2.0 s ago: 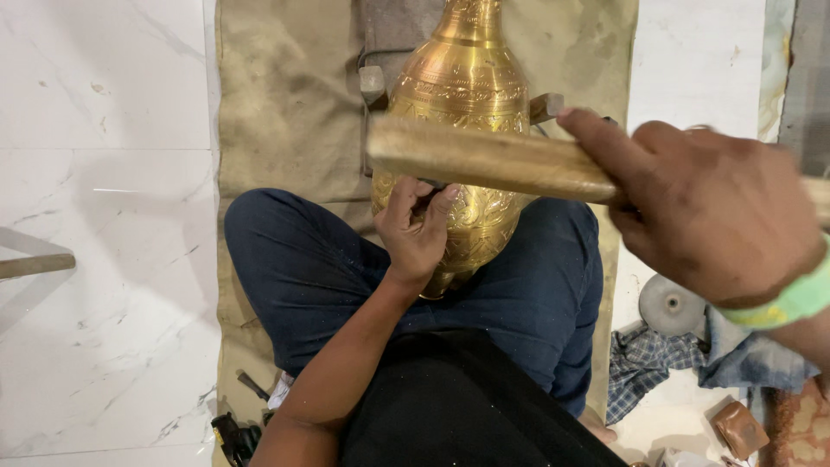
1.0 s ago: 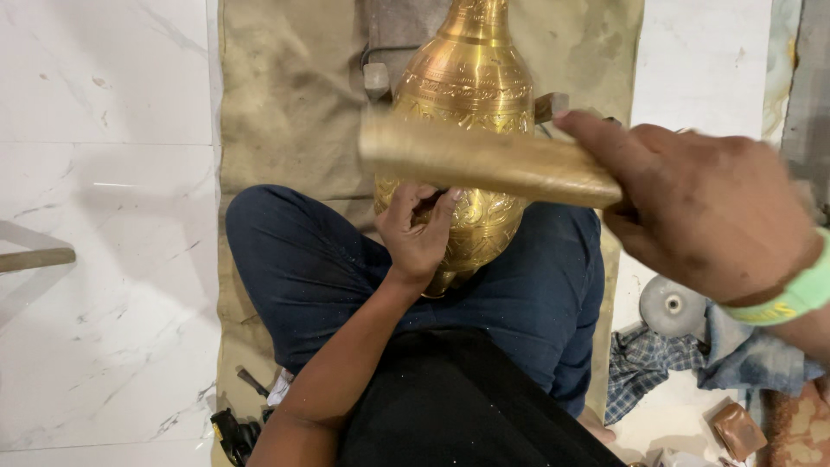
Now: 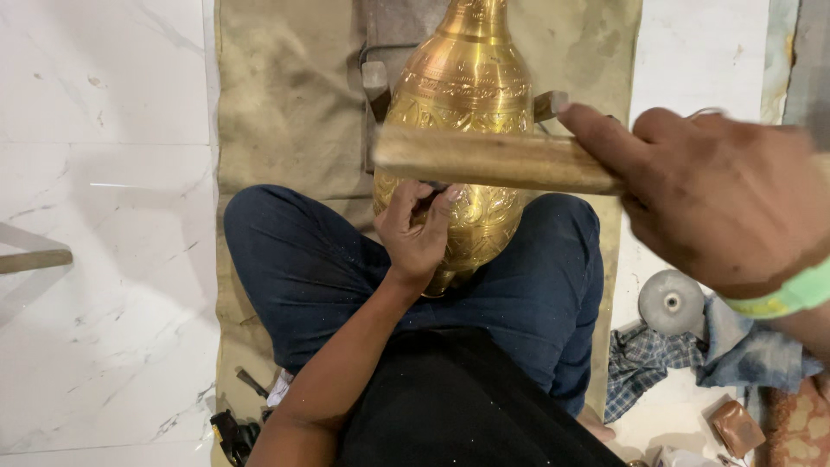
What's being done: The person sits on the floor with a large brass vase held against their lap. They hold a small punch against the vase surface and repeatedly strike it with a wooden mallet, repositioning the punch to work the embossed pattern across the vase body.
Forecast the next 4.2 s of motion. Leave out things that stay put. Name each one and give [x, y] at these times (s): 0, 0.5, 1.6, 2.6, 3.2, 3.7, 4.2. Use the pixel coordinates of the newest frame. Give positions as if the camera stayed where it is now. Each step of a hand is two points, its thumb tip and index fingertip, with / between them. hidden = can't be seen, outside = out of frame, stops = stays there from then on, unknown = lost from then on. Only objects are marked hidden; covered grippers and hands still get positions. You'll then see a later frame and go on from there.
wooden mallet stick: [564, 163] [546, 150] [565, 178] [600, 176] [581, 217] [635, 217] [600, 213]
small dark metal punch: [436, 187] [432, 183] [428, 200] [469, 172] [479, 181] [473, 181] [402, 157]
left hand: [452, 192]/[435, 183] [449, 194]/[436, 181] [447, 196]/[434, 194] [470, 194]/[472, 162] [472, 198]/[487, 168] [468, 198]/[481, 168] [433, 174]/[418, 158]
right hand: [615, 180]/[589, 125] [598, 183]/[573, 114] [603, 195]/[561, 120] [550, 240]/[583, 209] [578, 268]/[621, 221] [572, 277]/[622, 209] [571, 275]/[620, 216]

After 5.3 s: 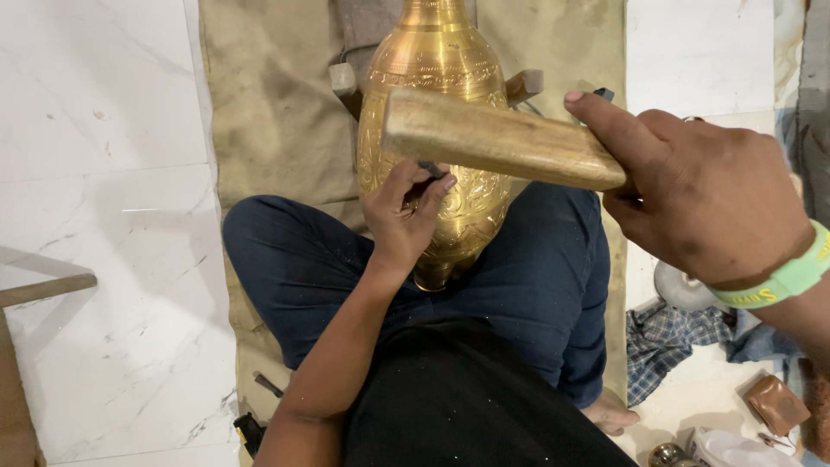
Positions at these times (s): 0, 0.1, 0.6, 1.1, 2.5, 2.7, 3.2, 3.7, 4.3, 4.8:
wooden mallet stick: [551, 149] [572, 166] [566, 170] [612, 151] [583, 154] [563, 166] [607, 152] [579, 186] [586, 184] [582, 195]
small dark metal punch: [433, 171] [427, 185] [422, 191] [394, 146] [439, 176] [433, 176] [436, 178] [425, 191] [438, 178] [433, 184]
left hand: [450, 180]/[432, 174] [450, 180]/[434, 171] [447, 185]/[433, 175] [421, 165]/[395, 135] [450, 193]/[438, 163] [450, 188]/[436, 163] [450, 189]/[437, 164] [450, 185]/[434, 170] [452, 185]/[442, 161] [454, 184]/[441, 158]
right hand: [602, 181]/[570, 108] [613, 184]/[578, 113] [605, 186]/[581, 124] [589, 224]/[628, 153] [586, 207]/[591, 140] [599, 209]/[596, 141] [592, 201]/[594, 141] [606, 202]/[593, 141] [602, 218]/[586, 141] [606, 218]/[593, 154]

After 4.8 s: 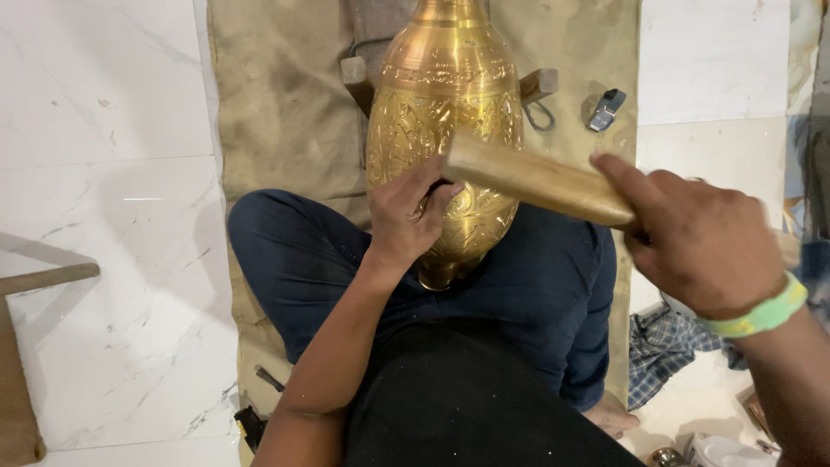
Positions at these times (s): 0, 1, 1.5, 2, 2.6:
wooden mallet stick: [590, 197] [613, 210] [621, 109] [577, 105] [606, 64]
small dark metal punch: [440, 183] [477, 87] [497, 101] [498, 104] [496, 97]
left hand: [460, 183]/[449, 157] [474, 121]/[475, 68] [486, 129]/[508, 83] [485, 131]/[510, 85] [484, 129]/[504, 82]
right hand: [613, 221]/[603, 157] [543, 247]/[574, 224] [582, 190]/[619, 157] [590, 168]/[611, 97] [593, 169]/[611, 94]

